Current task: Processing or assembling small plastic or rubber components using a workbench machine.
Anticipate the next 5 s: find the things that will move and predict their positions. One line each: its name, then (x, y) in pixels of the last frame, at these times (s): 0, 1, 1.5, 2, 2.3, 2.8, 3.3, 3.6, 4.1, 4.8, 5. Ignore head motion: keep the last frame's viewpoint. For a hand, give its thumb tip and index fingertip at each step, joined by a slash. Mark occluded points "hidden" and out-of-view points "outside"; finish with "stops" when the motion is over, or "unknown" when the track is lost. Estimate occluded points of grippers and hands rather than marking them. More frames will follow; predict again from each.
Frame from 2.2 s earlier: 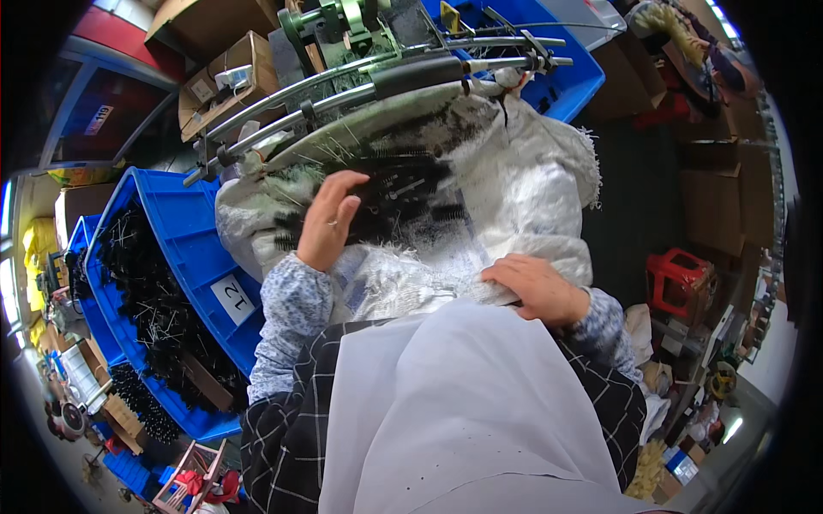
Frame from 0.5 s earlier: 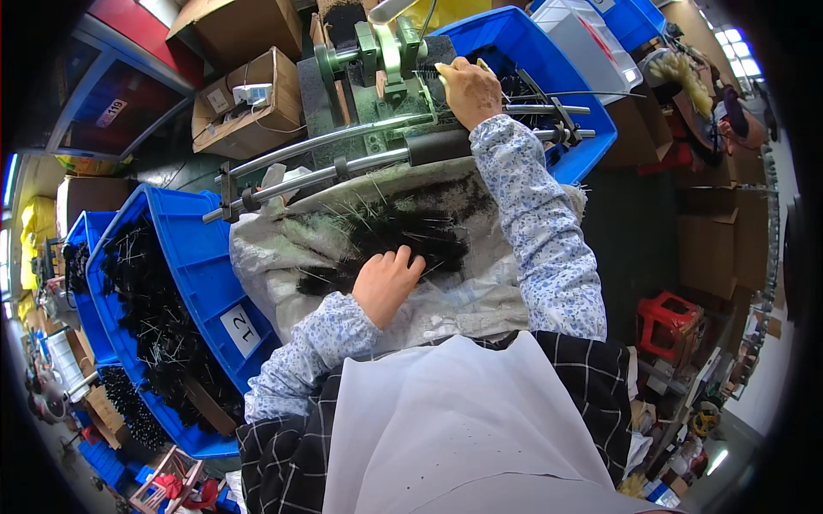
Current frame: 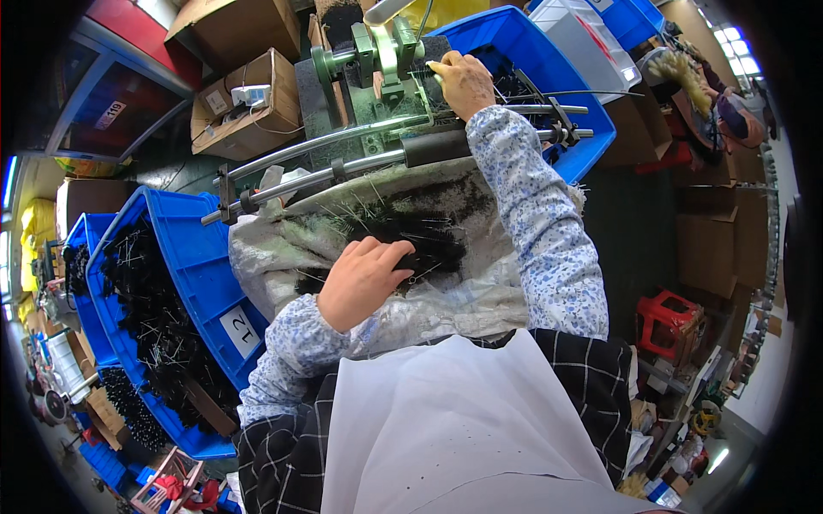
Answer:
sliding carriage with black grip: (437, 148) (437, 148) (437, 148) (437, 148) (437, 148) (438, 146) (385, 159) (439, 147) stops
small black wire brush: hidden (364, 220) (404, 194) (423, 76) (415, 75) (426, 71) (385, 78) (429, 72) hidden hidden hidden
small black wire brush: hidden hidden hidden hidden hidden (389, 226) (388, 219) (368, 202) (394, 174) (419, 75) (419, 75)
left hand: (406, 276)/(407, 250) (350, 239)/(345, 220) (394, 208)/(389, 192) (397, 234)/(407, 204) (392, 236)/(399, 216) (377, 237)/(382, 219) (376, 229)/(379, 210) (355, 215)/(355, 196) (380, 193)/(375, 171) (381, 241)/(389, 223) (386, 237)/(394, 218)
right hand: (439, 76)/(431, 67) (447, 79)/(448, 67) (478, 95)/(479, 76) (439, 75)/(434, 70) (435, 76)/(425, 68) (446, 85)/(452, 65) (405, 88)/(410, 81) (457, 72)/(456, 63) (423, 158)/(418, 140) (440, 76)/(430, 70) (442, 75)/(426, 69)

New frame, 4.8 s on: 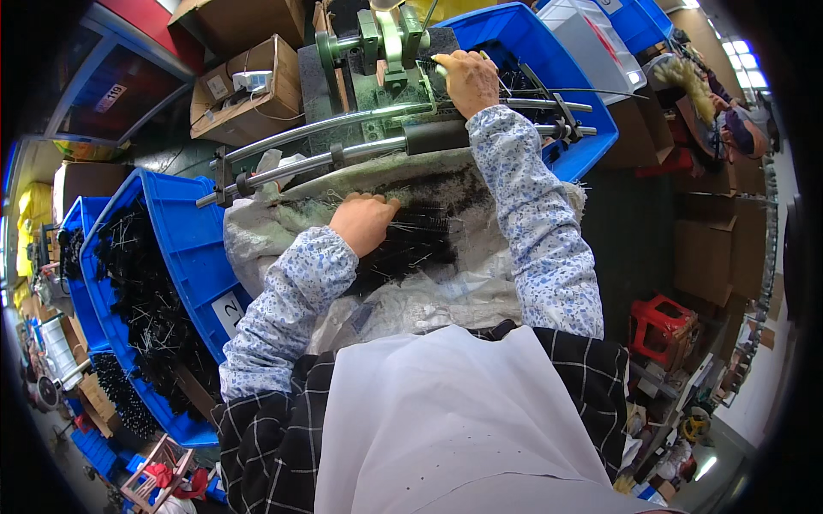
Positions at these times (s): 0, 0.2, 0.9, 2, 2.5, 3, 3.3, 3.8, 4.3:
sliding carriage with black grip: (438, 136) (438, 136) (393, 143) (452, 133) (452, 133) (445, 137) (414, 140) (442, 135) (442, 135)
small black wire brush: (426, 64) (425, 65) (393, 65) hidden hidden hidden hidden hidden hidden
small black wire brush: hidden hidden (392, 186) (410, 138) (429, 65) (436, 64) (410, 62) (436, 61) hidden
small black wire brush: hidden hidden hidden hidden hidden (373, 220) (386, 207) (383, 180) (401, 155)
left hand: (379, 230)/(387, 211) (384, 226)/(394, 207) (393, 204)/(393, 173) (384, 173)/(385, 141) (374, 238)/(381, 219) (373, 232)/(373, 210) (386, 224)/(389, 197) (366, 198)/(375, 178) (388, 175)/(389, 157)
right hand: (447, 67)/(436, 60) (449, 65)/(433, 59) (415, 76)/(418, 65) (418, 148)/(409, 126) (448, 66)/(442, 61) (453, 72)/(460, 54) (433, 76)/(436, 66) (460, 69)/(461, 58) (453, 109)/(450, 84)

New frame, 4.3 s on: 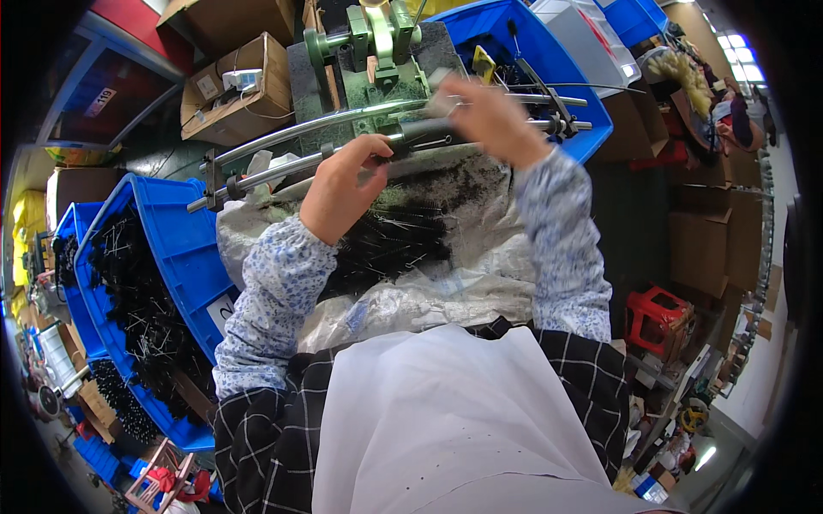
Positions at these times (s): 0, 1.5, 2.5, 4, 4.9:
sliding carriage with black grip: (435, 131) (401, 138) (430, 133) stops
small black wire brush: (396, 152) (401, 58) hidden hidden hidden
small black wire brush: hidden (382, 204) (386, 157) (423, 56) (442, 47)
small black wire brush: hidden hidden hidden (360, 192) (377, 161)
left hand: (383, 172)/(384, 154) (370, 217)/(388, 190) (377, 174)/(385, 149) (356, 204)/(361, 184) (360, 177)/(365, 157)
right hand: (448, 104)/(446, 79) (423, 69)/(424, 56) (437, 103)/(439, 84) (444, 69)/(449, 55) (484, 45)/(479, 39)

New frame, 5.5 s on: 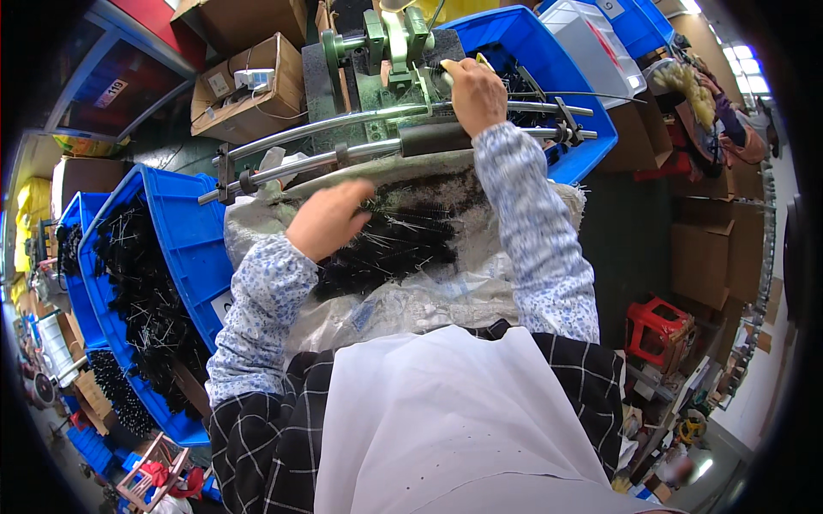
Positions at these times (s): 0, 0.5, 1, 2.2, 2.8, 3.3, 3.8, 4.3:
sliding carriage with black grip: (436, 139) (436, 139) (436, 139) (436, 139) (436, 139) (436, 139) (436, 139) (395, 142)
small black wire brush: hidden hidden hidden (388, 179) (434, 81) (427, 67) (426, 63) (398, 65)
left hand: (360, 213)/(364, 190) (356, 239)/(366, 217) (355, 239)/(357, 224) (363, 193)/(368, 175) (409, 191)/(410, 161) (427, 239)/(439, 226) (442, 252)/(449, 245) (440, 259)/(456, 245)
right hand: (451, 79)/(442, 68) (438, 69)/(432, 60) (434, 66)/(426, 58) (483, 58)/(476, 52) (453, 90)/(445, 82) (450, 72)/(438, 60) (448, 67)/(438, 53) (419, 77)/(423, 65)

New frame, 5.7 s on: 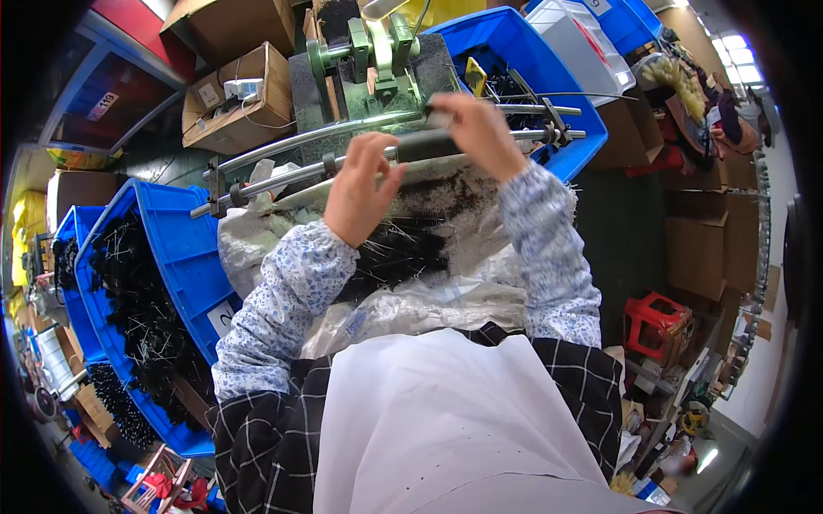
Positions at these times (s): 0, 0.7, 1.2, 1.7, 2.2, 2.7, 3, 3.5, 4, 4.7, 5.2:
sliding carriage with black grip: (431, 144) (431, 144) (417, 145) (421, 144) (433, 142) (433, 142) (433, 142) (433, 142) (433, 142) (391, 149) (429, 143)
small black wire brush: (424, 111) (412, 69) (412, 68) (418, 68) hidden hidden hidden hidden hidden hidden hidden
small black wire brush: hidden hidden (393, 193) (391, 179) (405, 164) (428, 75) (417, 71) (418, 70) (417, 67) (394, 71) (472, 54)
small black wire brush: hidden hidden hidden hidden hidden hidden hidden hidden (424, 201) (380, 177) (392, 168)
left hand: (403, 173)/(402, 150) (433, 219)/(440, 207) (391, 212)/(395, 185) (373, 195)/(382, 173) (402, 176)/(405, 159) (415, 222)/(422, 201) (405, 224)/(415, 207) (403, 222)/(416, 200) (408, 212)/(423, 191) (370, 191)/(380, 169) (379, 179)/(381, 158)
right hand: (441, 121)/(428, 107) (432, 70)/(419, 62) (434, 84)/(437, 66) (438, 80)/(441, 70) (513, 61)/(514, 46) (448, 76)/(443, 71) (438, 72)/(429, 64) (441, 70)/(429, 61) (436, 73)/(429, 59) (413, 82)/(416, 72) (490, 57)/(483, 50)

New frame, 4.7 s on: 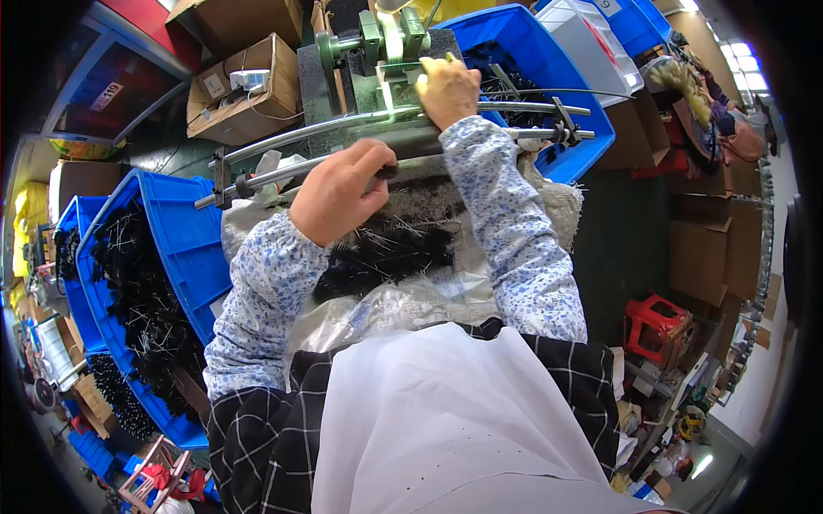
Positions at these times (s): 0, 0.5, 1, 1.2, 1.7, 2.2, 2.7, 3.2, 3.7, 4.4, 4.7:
sliding carriage with black grip: (401, 144) (441, 139) (441, 139) (441, 139) (441, 139) (412, 142) (433, 140) (440, 139) (440, 139) (440, 139) (433, 138)
small black wire brush: (403, 66) (482, 51) hidden hidden hidden hidden hidden hidden hidden hidden hidden
small black wire brush: (388, 172) (401, 163) (435, 73) (431, 66) (421, 64) (410, 64) (428, 62) hidden hidden hidden hidden
small black wire brush: hidden hidden hidden hidden (389, 199) (373, 183) (379, 171) (424, 145) (430, 73) (422, 62) (428, 61)
left hand: (378, 186)/(389, 164) (387, 174)/(390, 152) (391, 186)/(391, 158) (374, 228)/(381, 203) (384, 208)/(389, 192) (369, 194)/(375, 172) (363, 185)/(372, 169) (405, 164)/(414, 145) (431, 237)/(439, 210) (425, 242)/(439, 230) (418, 253)/(434, 226)
right hand: (422, 77)/(425, 67) (500, 54)/(493, 47) (443, 90)/(440, 79) (449, 68)/(446, 66) (440, 65)/(432, 58) (432, 78)/(434, 62) (448, 72)/(451, 64) (495, 76)/(492, 59) (450, 74)/(446, 66) (435, 68)/(432, 53) (446, 78)/(452, 59)

